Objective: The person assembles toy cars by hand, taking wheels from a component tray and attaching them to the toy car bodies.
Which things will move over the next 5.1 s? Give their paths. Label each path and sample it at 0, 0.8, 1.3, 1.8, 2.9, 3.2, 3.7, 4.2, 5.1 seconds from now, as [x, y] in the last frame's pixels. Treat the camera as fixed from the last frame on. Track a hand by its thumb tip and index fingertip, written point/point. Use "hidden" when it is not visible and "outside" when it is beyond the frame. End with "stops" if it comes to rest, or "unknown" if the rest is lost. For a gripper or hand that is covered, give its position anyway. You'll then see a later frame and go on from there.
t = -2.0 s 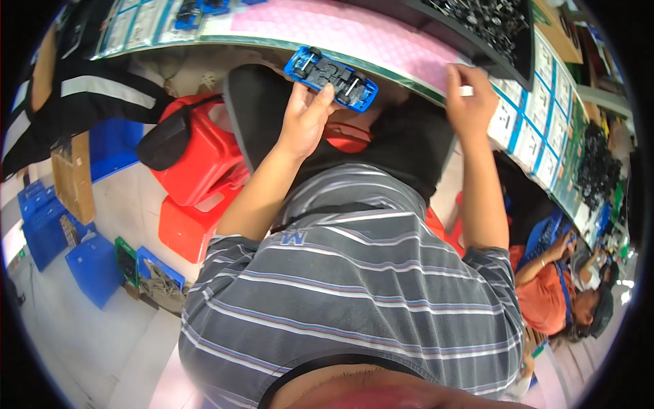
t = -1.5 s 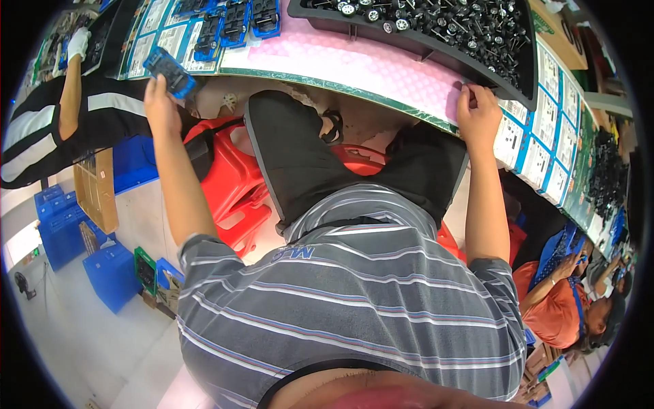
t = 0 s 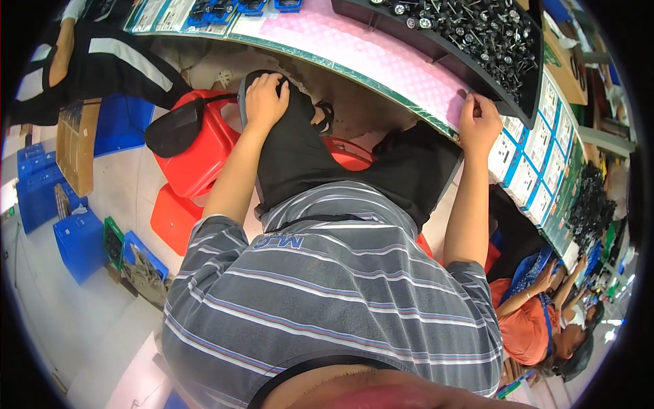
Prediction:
bunch of black toy wheels on axles: hidden hidden hidden hidden hidden hidden [521, 73] [519, 149] [518, 153]
right hand: [472, 97]/[472, 96] [492, 28]/[498, 41] [471, 26]/[479, 29] [465, 23]/[472, 24] [477, 27]/[484, 20] [490, 36]/[500, 29] [518, 69]/[531, 60] [512, 148]/[529, 142] [517, 169]/[534, 154]

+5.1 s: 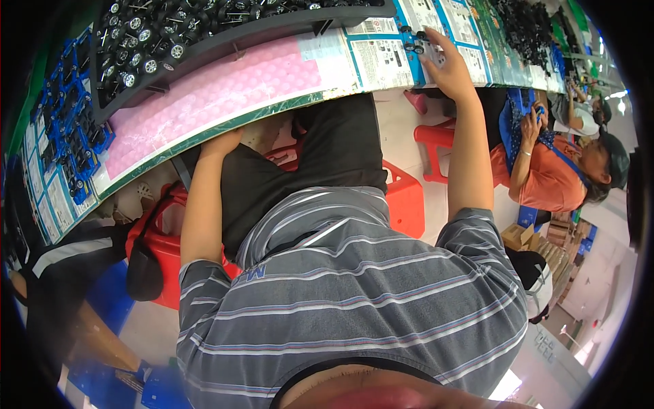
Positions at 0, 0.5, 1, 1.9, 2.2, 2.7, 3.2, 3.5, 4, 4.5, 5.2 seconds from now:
blue toy car body: hidden hidden hidden [480, 48] [480, 48] [481, 52] [389, 80] [288, 114] [127, 195] [61, 219] [72, 183]
bunch of black toy wheels on axles: [413, 41] [406, 36] [407, 35] [487, 38] [500, 61] [492, 65] [457, 55] [427, 50] [356, 45] stops
left hand: [247, 123]/[238, 104] [244, 126]/[233, 108] [241, 127]/[233, 117] [244, 127]/[233, 114] [245, 129]/[234, 114] [246, 125]/[235, 109] [332, 141]/[333, 122] [296, 123]/[299, 110] [130, 200]/[126, 174] [63, 222]/[63, 214] [65, 185]/[66, 182]
right hand: [425, 57]/[430, 29] [400, 47]/[406, 22] [397, 45]/[408, 23] [481, 39]/[492, 33] [487, 53]/[503, 51] [478, 57]/[492, 51] [393, 105]/[414, 78] [309, 152]/[319, 94] [338, 40]/[342, 36] stops

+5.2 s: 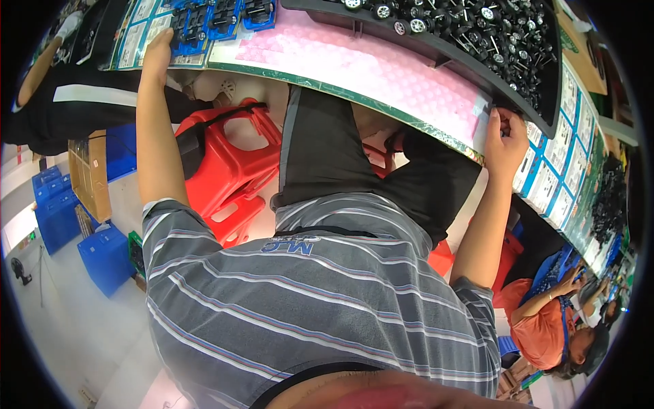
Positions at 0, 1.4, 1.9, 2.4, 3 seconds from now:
blue toy car body: [180, 31] [197, 24] stops
bunch of black toy wheels on axles: [505, 127] hidden [539, 54] [555, 81] hidden
left hand: [170, 28]/[172, 27] [319, 101]/[312, 102] [321, 100]/[314, 100] stops
right hand: [497, 111]/[499, 111] [511, 34]/[514, 36] [525, 44]/[536, 42] [544, 71]/[553, 70] [524, 46]/[539, 56]

